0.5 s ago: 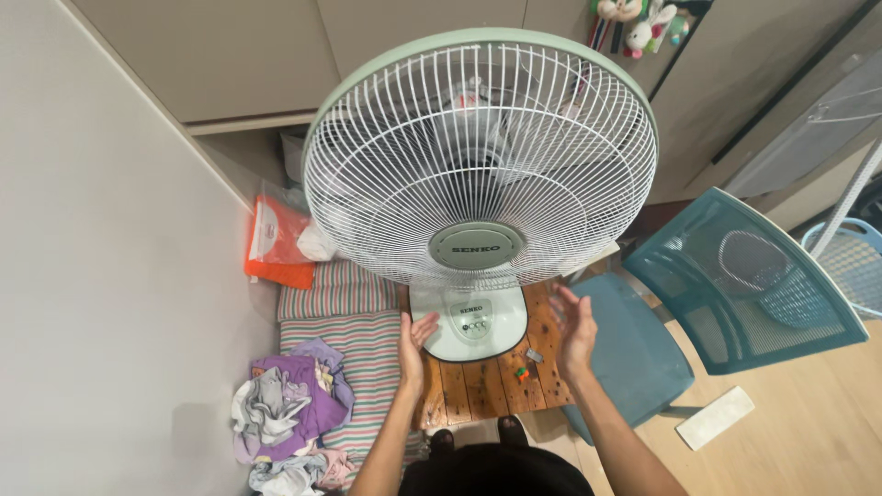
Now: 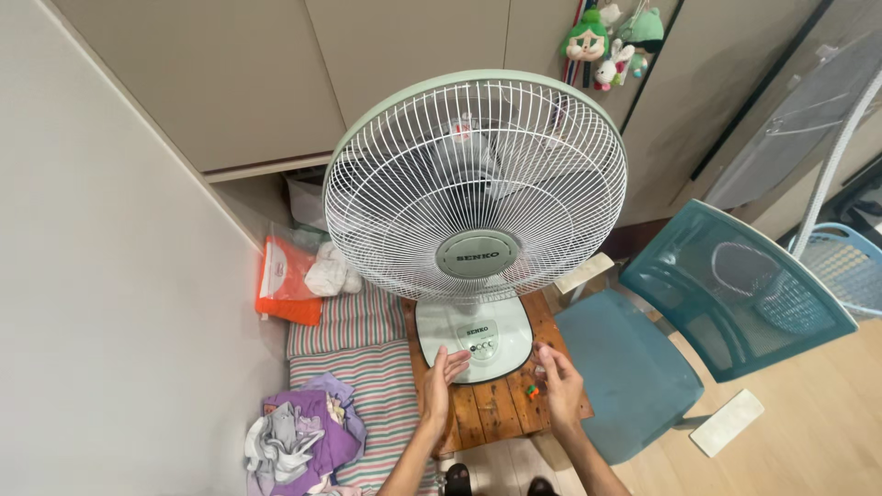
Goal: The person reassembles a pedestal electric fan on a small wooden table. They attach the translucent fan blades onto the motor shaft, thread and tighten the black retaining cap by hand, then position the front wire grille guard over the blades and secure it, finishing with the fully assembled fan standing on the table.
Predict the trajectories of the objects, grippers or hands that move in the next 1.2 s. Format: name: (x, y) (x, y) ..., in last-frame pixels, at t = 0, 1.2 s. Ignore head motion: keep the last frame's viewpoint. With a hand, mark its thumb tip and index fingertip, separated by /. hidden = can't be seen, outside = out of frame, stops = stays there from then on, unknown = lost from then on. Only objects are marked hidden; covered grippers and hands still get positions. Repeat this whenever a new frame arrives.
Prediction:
left hand: (440, 343)/(467, 348) (446, 360)/(461, 349)
right hand: (544, 348)/(535, 343) (522, 371)/(531, 337)

